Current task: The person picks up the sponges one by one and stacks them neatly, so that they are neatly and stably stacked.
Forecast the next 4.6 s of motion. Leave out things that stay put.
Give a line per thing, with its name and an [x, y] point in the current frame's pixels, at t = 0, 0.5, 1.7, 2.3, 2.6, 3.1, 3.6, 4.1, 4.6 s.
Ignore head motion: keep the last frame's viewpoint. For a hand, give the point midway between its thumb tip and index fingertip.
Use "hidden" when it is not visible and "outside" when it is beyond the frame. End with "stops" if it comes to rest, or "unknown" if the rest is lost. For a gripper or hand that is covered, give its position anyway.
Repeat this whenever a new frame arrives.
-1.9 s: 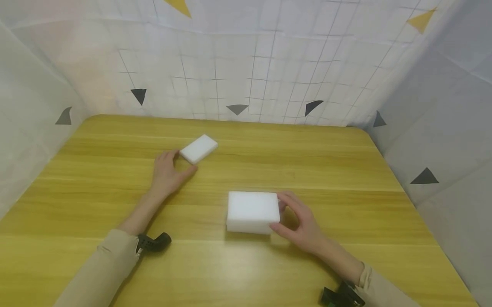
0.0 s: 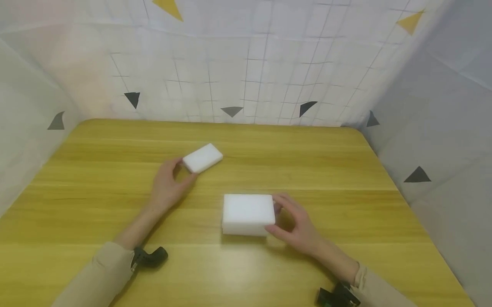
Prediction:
white rectangular sponge: [203, 159] [217, 178] [224, 175] [232, 188] [240, 195] [249, 203] stops
left hand: [194, 167] [207, 186] [210, 186] [212, 196] [221, 202] [229, 208] stops

